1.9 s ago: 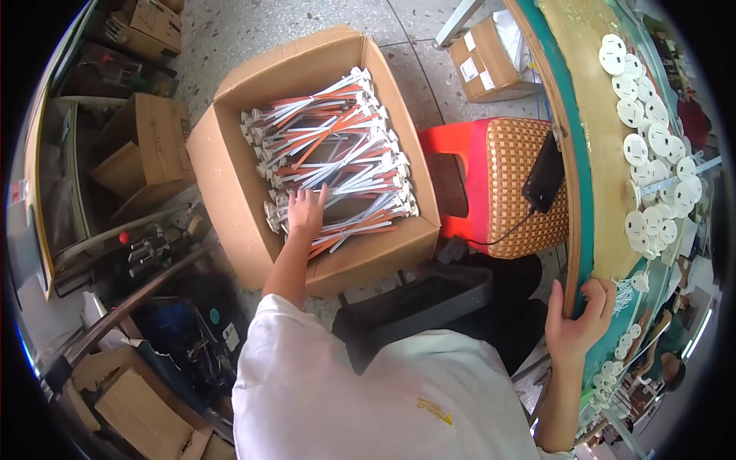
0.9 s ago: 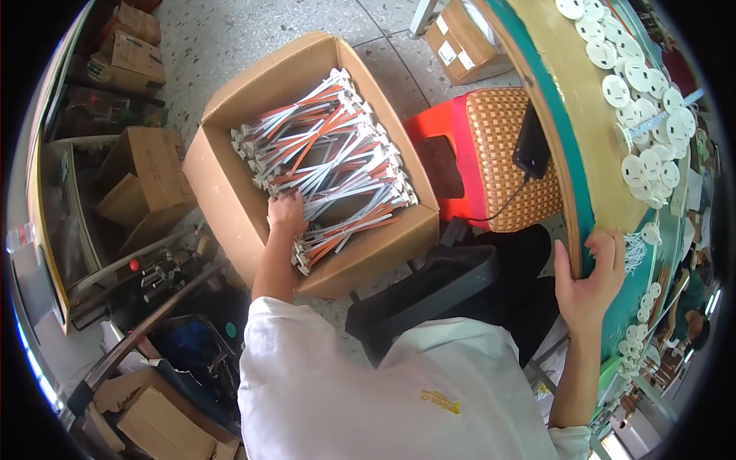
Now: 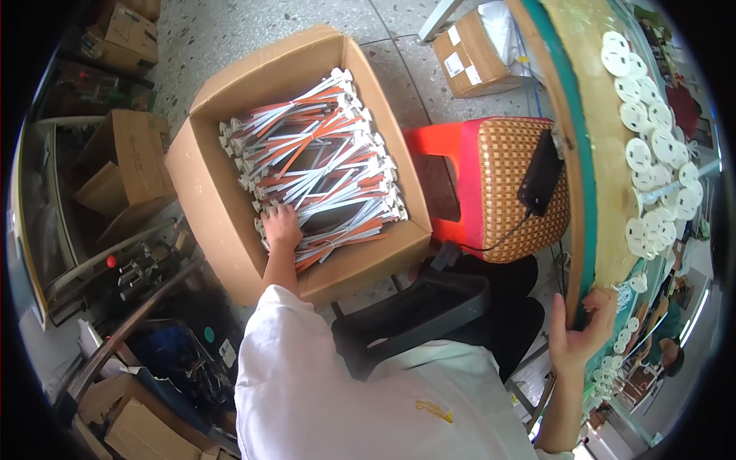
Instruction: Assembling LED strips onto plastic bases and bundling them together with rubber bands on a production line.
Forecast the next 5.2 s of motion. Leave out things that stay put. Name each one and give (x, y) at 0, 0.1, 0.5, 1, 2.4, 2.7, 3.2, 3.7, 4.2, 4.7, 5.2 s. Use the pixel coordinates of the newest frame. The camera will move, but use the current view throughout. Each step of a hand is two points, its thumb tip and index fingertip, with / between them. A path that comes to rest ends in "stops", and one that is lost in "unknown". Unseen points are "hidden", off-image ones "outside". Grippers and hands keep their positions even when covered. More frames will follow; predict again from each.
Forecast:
bundle of LED strips with white bases: hidden hidden hidden hidden hidden (650, 175) (615, 276) (677, 311) (652, 196) (668, 240) (666, 353)
left hand: (292, 225)/(286, 211) (302, 227)/(291, 206) (297, 238)/(271, 209) (316, 245)/(287, 220) (698, 217)/(708, 173) (658, 180)/(643, 183) (651, 238)/(643, 258) (668, 293)/(657, 317) (660, 212)/(647, 210) (690, 218)/(684, 230) (682, 326)/(679, 305)

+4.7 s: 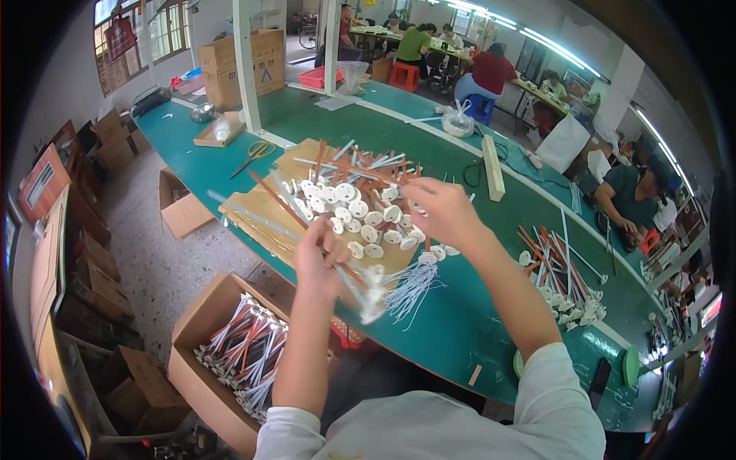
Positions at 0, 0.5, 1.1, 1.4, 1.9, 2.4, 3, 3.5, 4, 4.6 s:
bundle of LED strips with white bases: (316, 245) (442, 253) (400, 260) (303, 240) (288, 246) (300, 248) (353, 219) (509, 252) (546, 242) (542, 264)
left hand: (321, 218)/(326, 225) (427, 228)/(440, 220) (416, 239)/(418, 247) (297, 219)/(321, 236) (285, 225)/(303, 240) (303, 229)/(315, 242) (375, 206)/(384, 219) (527, 244)/(517, 249) (557, 237)/(555, 231) (573, 245)/(565, 251)
right hand: (415, 211)/(403, 198) (464, 315)/(473, 307) (418, 334)/(421, 320) (427, 186)/(442, 170) (480, 153)/(474, 162) (463, 196)/(464, 204) (496, 204)/(496, 202) (507, 277)/(519, 247) (563, 197)/(603, 149) (598, 220)/(605, 181)

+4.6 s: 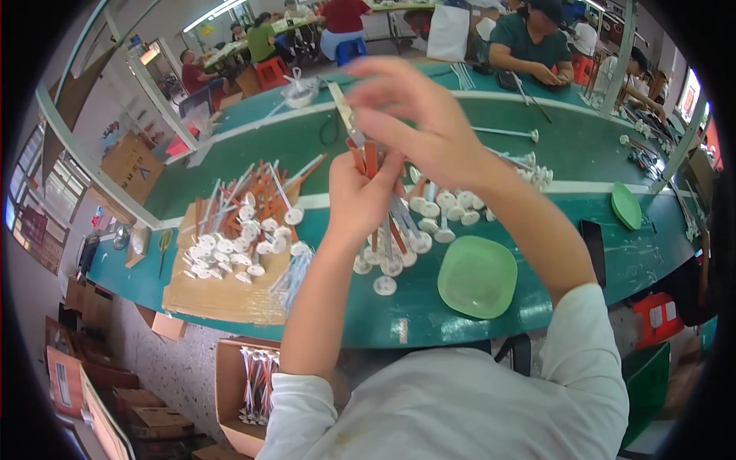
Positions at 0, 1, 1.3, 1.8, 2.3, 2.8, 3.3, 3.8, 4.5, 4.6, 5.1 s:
bundle of LED strips with white bases: (374, 201) (387, 226) (380, 240) (381, 241) (359, 275) (233, 331) (237, 332) (317, 286) (341, 295) (343, 292) (351, 278)
white twist tie: hidden hidden hidden hidden hidden hidden (316, 267) (311, 300) (347, 315) (349, 306) (365, 279)
left hand: (401, 155)/(401, 166) (410, 266)/(401, 239) (405, 271)/(408, 258) (378, 242)/(396, 256) (371, 286)/(389, 285) (225, 334)/(253, 336) (233, 336)/(260, 317) (311, 296)/(342, 278) (359, 311)/(363, 287) (360, 308)/(368, 284) (346, 285)/(364, 273)
right hand: (361, 122)/(351, 68) (346, 240)/(348, 215) (353, 247)/(357, 224) (354, 223)/(357, 227) (326, 303)/(336, 284) (334, 270)/(326, 263) (332, 261)/(330, 258) (354, 280)/(340, 276) (370, 315)/(342, 315) (367, 305)/(344, 307) (369, 283)/(360, 283)

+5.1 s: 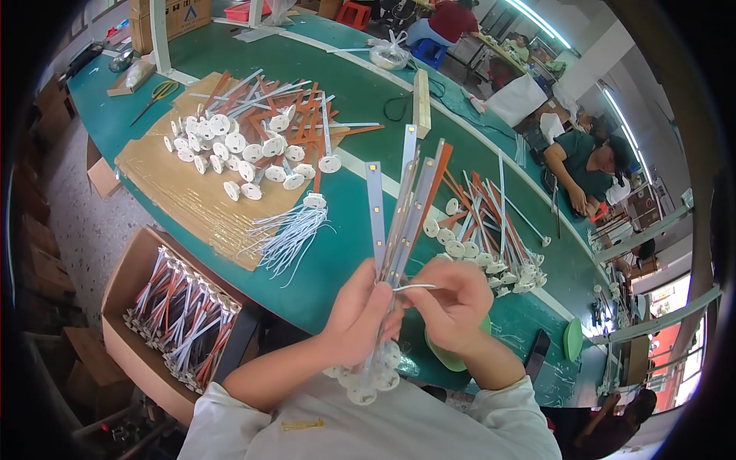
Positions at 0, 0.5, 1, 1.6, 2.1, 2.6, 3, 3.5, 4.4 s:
bundle of LED strips with white bases: (391, 276) (386, 270) (386, 289) (390, 290) (351, 316) (275, 330) (254, 331) (231, 355) (254, 347)
white twist tie: (408, 287) (404, 285) (394, 288) (402, 302) (359, 335) (286, 344) (261, 346) (237, 372) (247, 351)
left hand: (387, 283)/(405, 278) (387, 276)/(390, 290) (378, 271)/(392, 309) (390, 296)/(395, 312) (349, 325)/(359, 332) (276, 340)/(286, 335) (251, 340)/(266, 334) (223, 360)/(237, 352) (231, 362)/(235, 348)
right hand: (406, 292)/(404, 289) (410, 298)/(412, 296) (398, 291)/(403, 281) (401, 300)/(397, 323) (371, 342)/(374, 336) (293, 351)/(290, 339) (260, 354)/(262, 350) (254, 378)/(244, 367) (254, 353)/(249, 357)

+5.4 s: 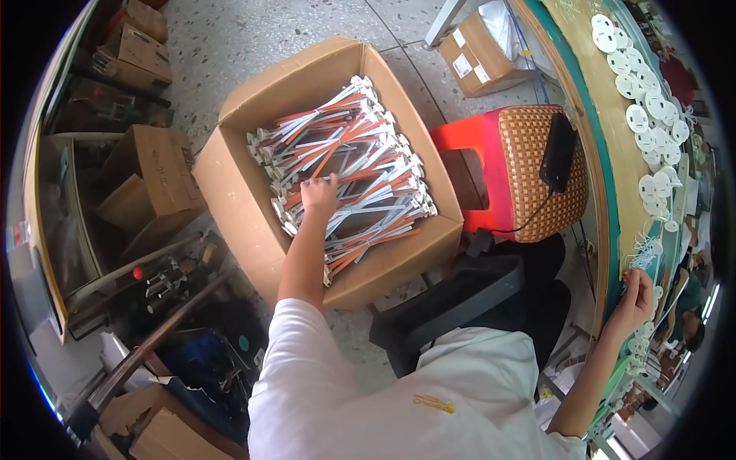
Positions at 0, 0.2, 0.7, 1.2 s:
left hand: (330, 190)/(330, 176) (320, 206)/(315, 179) (327, 198)/(319, 178) (626, 132)/(610, 127)
right hand: (637, 275)/(635, 270) (638, 274)/(635, 268) (628, 278)/(631, 280) (680, 197)/(680, 198)

